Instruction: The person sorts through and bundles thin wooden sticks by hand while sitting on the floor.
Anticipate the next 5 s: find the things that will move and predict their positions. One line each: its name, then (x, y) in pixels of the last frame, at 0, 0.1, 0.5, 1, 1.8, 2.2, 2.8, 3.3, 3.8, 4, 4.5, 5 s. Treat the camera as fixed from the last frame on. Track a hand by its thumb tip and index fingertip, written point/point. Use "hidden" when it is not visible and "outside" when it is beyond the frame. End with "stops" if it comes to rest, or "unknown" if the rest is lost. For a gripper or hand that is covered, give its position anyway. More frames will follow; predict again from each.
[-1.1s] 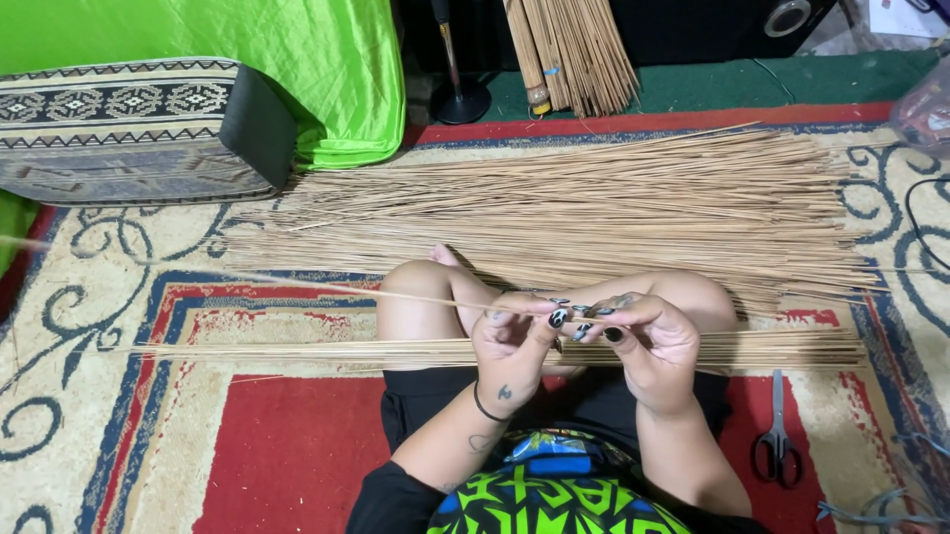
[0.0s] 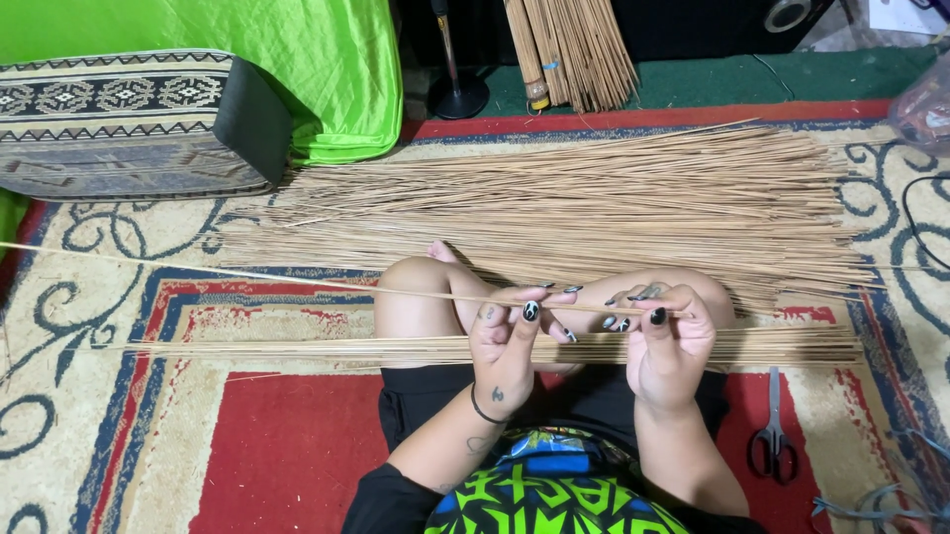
long thin wooden stick: (334, 286) (335, 285) (373, 318) (410, 303) (499, 314) (522, 317) (522, 321) (559, 318) (582, 320) (597, 328) (640, 325) (667, 339)
left hand: (531, 307)/(541, 292) (535, 307)/(542, 301) (544, 315)/(544, 321) (555, 319)/(562, 315) (552, 321)/(559, 310) (540, 311)/(555, 310) (536, 319)/(542, 284) (511, 309)/(533, 298) (551, 319)/(565, 311) (552, 316)/(563, 311) (538, 312)/(555, 315) (552, 327)/(565, 325)
right hand: (656, 309)/(645, 310) (648, 315)/(639, 314) (639, 325)/(628, 322) (622, 331)/(617, 330) (625, 331)/(619, 329) (605, 338)/(603, 334) (641, 320)/(633, 328) (669, 316)/(651, 324) (662, 314)/(651, 330) (610, 334)/(609, 330) (612, 329)/(614, 325) (616, 336)/(617, 335)

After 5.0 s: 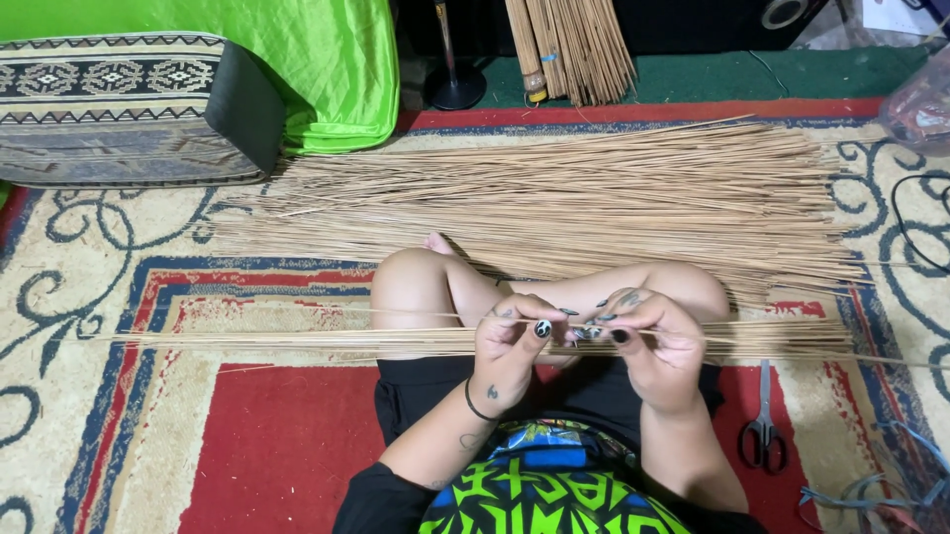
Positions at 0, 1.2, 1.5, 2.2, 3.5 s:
long thin wooden stick: (665, 332) (677, 332) (669, 324) (653, 325) (740, 364)
left hand: (550, 320)/(562, 318) (555, 322)/(552, 318) (529, 312)/(551, 309) (513, 303)/(528, 303) (550, 323)/(566, 320)
right hand: (614, 329)/(615, 328) (616, 327)/(611, 321) (686, 318)/(660, 334) (693, 316)/(668, 328) (625, 331)/(617, 324)

